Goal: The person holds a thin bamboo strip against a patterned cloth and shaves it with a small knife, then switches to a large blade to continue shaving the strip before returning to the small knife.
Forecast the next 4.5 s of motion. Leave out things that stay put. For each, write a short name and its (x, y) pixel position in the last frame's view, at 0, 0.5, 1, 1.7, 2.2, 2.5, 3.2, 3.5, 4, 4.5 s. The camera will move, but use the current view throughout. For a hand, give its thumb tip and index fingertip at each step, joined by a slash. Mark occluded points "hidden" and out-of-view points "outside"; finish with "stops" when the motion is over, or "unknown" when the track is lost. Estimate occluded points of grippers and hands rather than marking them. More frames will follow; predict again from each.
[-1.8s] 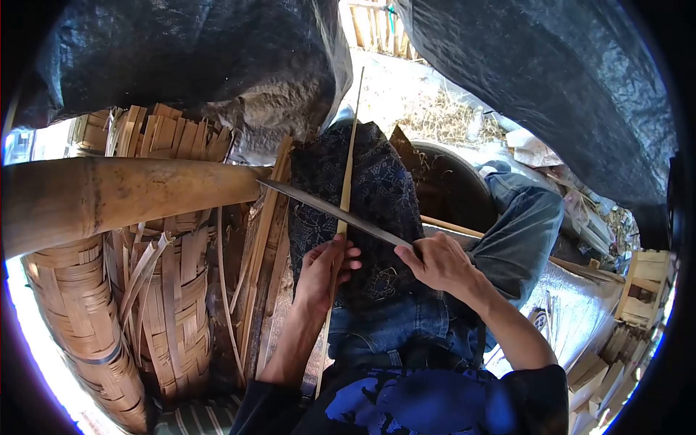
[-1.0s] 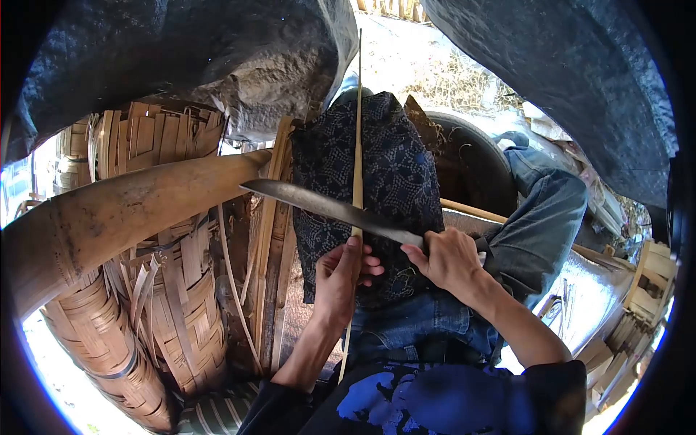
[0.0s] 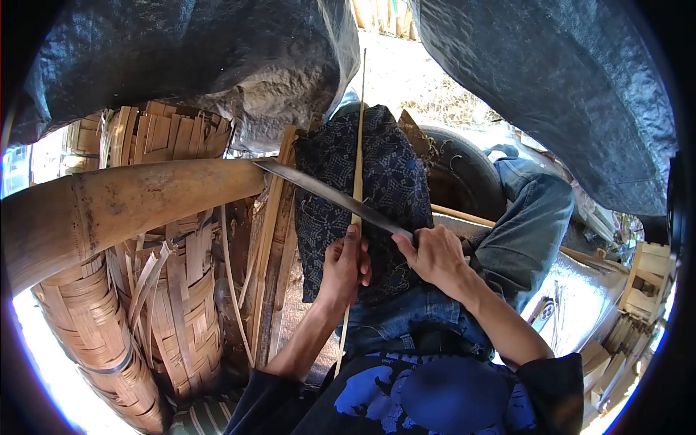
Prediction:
thin bamboo strip: (357, 210) (356, 214) (360, 214) (362, 217) (360, 218) (353, 231) (350, 237) (347, 252) (356, 213) (354, 214)
large machete blade: (343, 200) (354, 181) (347, 208) (360, 166) (346, 203) (337, 179) (346, 183) (385, 103) (395, 167) (347, 190)
left hand: (351, 224)/(366, 251) (347, 228)/(360, 253) (358, 234)/(368, 260) (353, 249)/(364, 274) (355, 248)/(367, 277) (348, 278)/(357, 306) (340, 300)/(348, 329) (334, 327)/(339, 354) (347, 248)/(356, 278) (342, 246)/(351, 271)
right hand: (395, 236)/(424, 252) (405, 221)/(430, 246) (398, 246)/(428, 263) (399, 214)/(426, 237) (396, 241)/(427, 261) (388, 218)/(419, 234) (403, 211)/(433, 223) (421, 129)/(446, 155) (437, 207)/(451, 244) (398, 229)/(431, 248)

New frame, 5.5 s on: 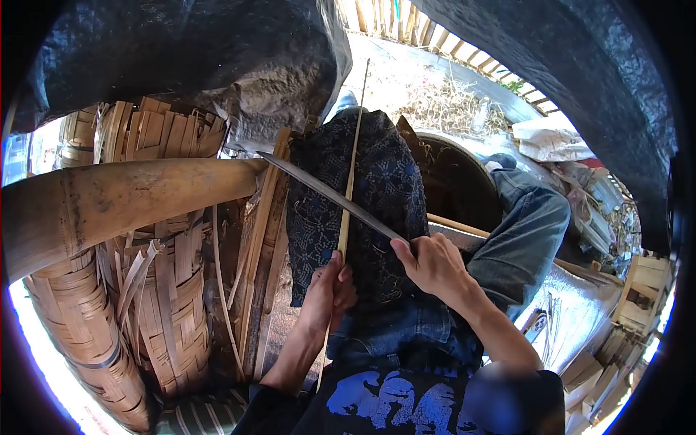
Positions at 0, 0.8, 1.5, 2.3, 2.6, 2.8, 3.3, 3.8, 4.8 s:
thin bamboo strip: (345, 223) (342, 228) (340, 256) (350, 218) (347, 229) (344, 232) (341, 239) (347, 224) (344, 248)
large machete blade: (339, 200) (349, 171) (346, 141) (366, 184) (345, 213) (339, 212) (327, 190) (333, 197) (320, 175)
left hand: (332, 251)/(342, 278) (329, 264)/(341, 292) (324, 317)/(328, 347) (341, 277)/(347, 305) (340, 277)/(344, 304) (334, 277)/(340, 307) (331, 288)/(340, 315) (338, 268)/(345, 294) (329, 320)/(338, 346)
right hand: (393, 243)/(424, 266) (393, 213)/(420, 236) (394, 183)/(402, 179) (423, 232)/(444, 258) (400, 248)/(433, 267) (393, 250)/(427, 265) (385, 229)/(420, 246) (390, 238)/(419, 257) (375, 202)/(407, 217)

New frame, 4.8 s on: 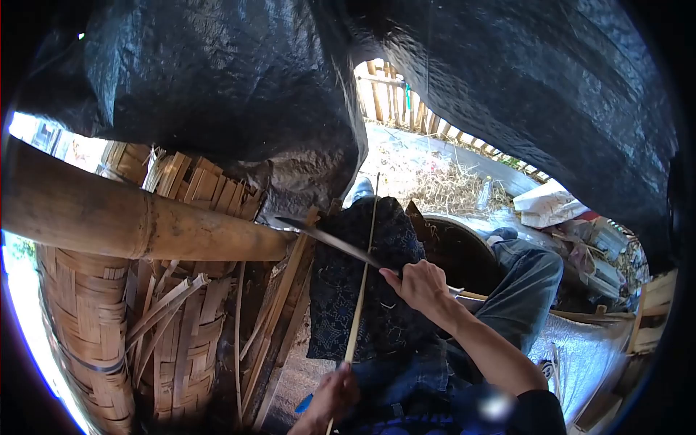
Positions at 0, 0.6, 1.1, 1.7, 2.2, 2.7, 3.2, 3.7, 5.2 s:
thin bamboo strip: (359, 304) (360, 299) (358, 313) (368, 290) (364, 305) (361, 278) (364, 269) (370, 266) (382, 270)
large machete blade: (343, 246) (427, 238) (395, 216) (382, 278) (431, 179) (562, 309) hidden hidden hidden
left hand: (343, 363)/(348, 387) (341, 351)/(345, 375) (346, 376)/(346, 396) (352, 353)/(343, 364) (346, 371)/(337, 384) (351, 339)/(351, 361) (350, 335)/(347, 357) (350, 335)/(349, 356) (359, 321)/(365, 336)
right hand: (386, 269)/(413, 282) (440, 279)/(462, 291) (419, 240)/(439, 252) (430, 306)/(455, 321) (454, 204)/(471, 222) (540, 371)/(538, 371) (494, 422)/(493, 422) (493, 411)/(496, 411) (538, 325)/(544, 312)

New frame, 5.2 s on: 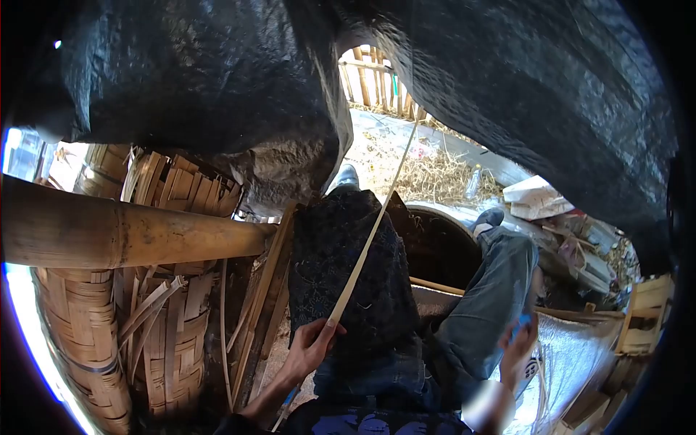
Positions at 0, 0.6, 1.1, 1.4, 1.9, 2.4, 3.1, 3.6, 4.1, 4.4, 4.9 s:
small blue-handled knife: (526, 313) (412, 208) (390, 237) (390, 223) (390, 244) (387, 245) (390, 247) (420, 217) (406, 232) (404, 229) (390, 262)
left hand: (333, 320)/(342, 334) (329, 335)/(329, 352) (323, 332)/(327, 345) (322, 329)/(326, 344) (325, 328)/(329, 343) (326, 326)/(329, 341) (328, 323)/(331, 340) stops
right hand: (521, 328)/(527, 313) (422, 209)/(425, 215) (402, 238)/(410, 244) (402, 231)/(409, 237) (404, 238)/(412, 245) (401, 241)/(407, 249) (407, 242)/(414, 253) (424, 222)/(422, 235) (411, 243)/(420, 257) (406, 246)/(419, 262) (397, 266)/(411, 280)

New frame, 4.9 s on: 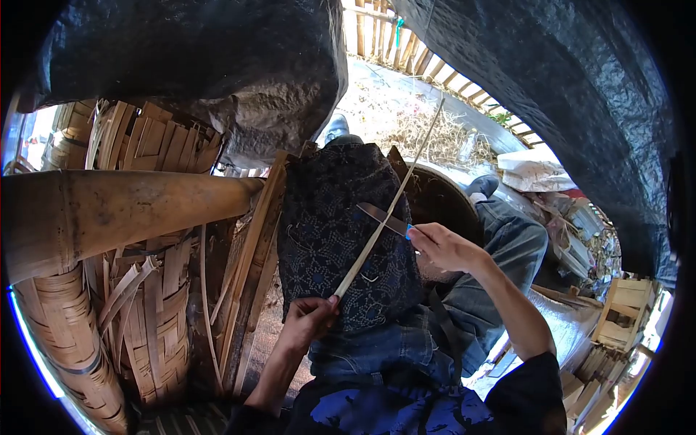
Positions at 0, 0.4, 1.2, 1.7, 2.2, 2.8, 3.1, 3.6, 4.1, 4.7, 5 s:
thin bamboo strip: (371, 241) (366, 238) (360, 239) (360, 239) (359, 238) (356, 237) (358, 236) (352, 242) (362, 232) stops
small blue-handled knife: (399, 227) (370, 295) (373, 259) (374, 262) (371, 269) (409, 195) (382, 236) (412, 273) (406, 276) (410, 207) (396, 182)
left hand: (333, 296)/(336, 315) (337, 295)/(339, 312) (333, 297)/(339, 314) (330, 296)/(335, 317) (329, 296)/(336, 315) (332, 296)/(338, 315) (337, 297)/(342, 314) (343, 305)/(349, 321) (347, 296)/(348, 311) (340, 294)/(338, 310) (337, 295)/(339, 311)
right hand: (408, 233)/(421, 248) (390, 277)/(406, 294) (389, 253)/(400, 268) (387, 268)/(401, 261) (382, 274)/(399, 264) (417, 206)/(426, 213) (396, 241)/(410, 241) (395, 284)/(409, 276) (398, 276)/(406, 265) (427, 222)/(425, 218) (411, 189)/(416, 195)

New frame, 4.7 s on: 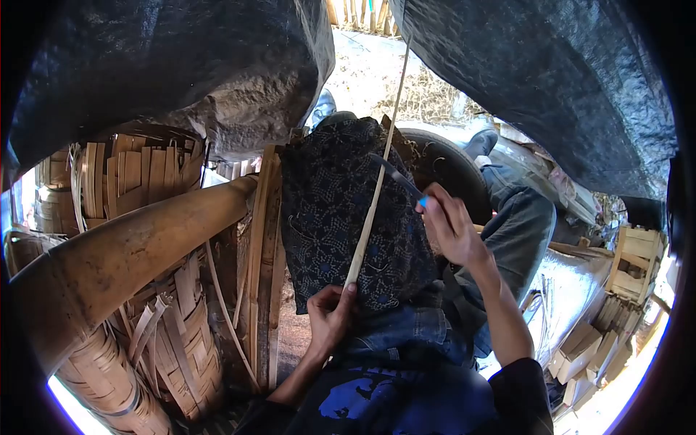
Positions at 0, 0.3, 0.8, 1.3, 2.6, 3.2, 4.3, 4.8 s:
thin bamboo strip: (371, 214) (367, 215) (370, 215) (371, 215) (376, 221) (378, 223) (380, 224) (373, 244)
small blue-handled knife: (411, 189) (393, 163) (397, 189) (401, 191) (421, 147) (406, 205) (404, 208) (404, 210)
right hand: (431, 204)/(429, 198) (410, 169)/(416, 174) (413, 182)/(422, 193) (415, 184)/(428, 204) (427, 162)/(434, 185) (414, 202)/(428, 221) stops

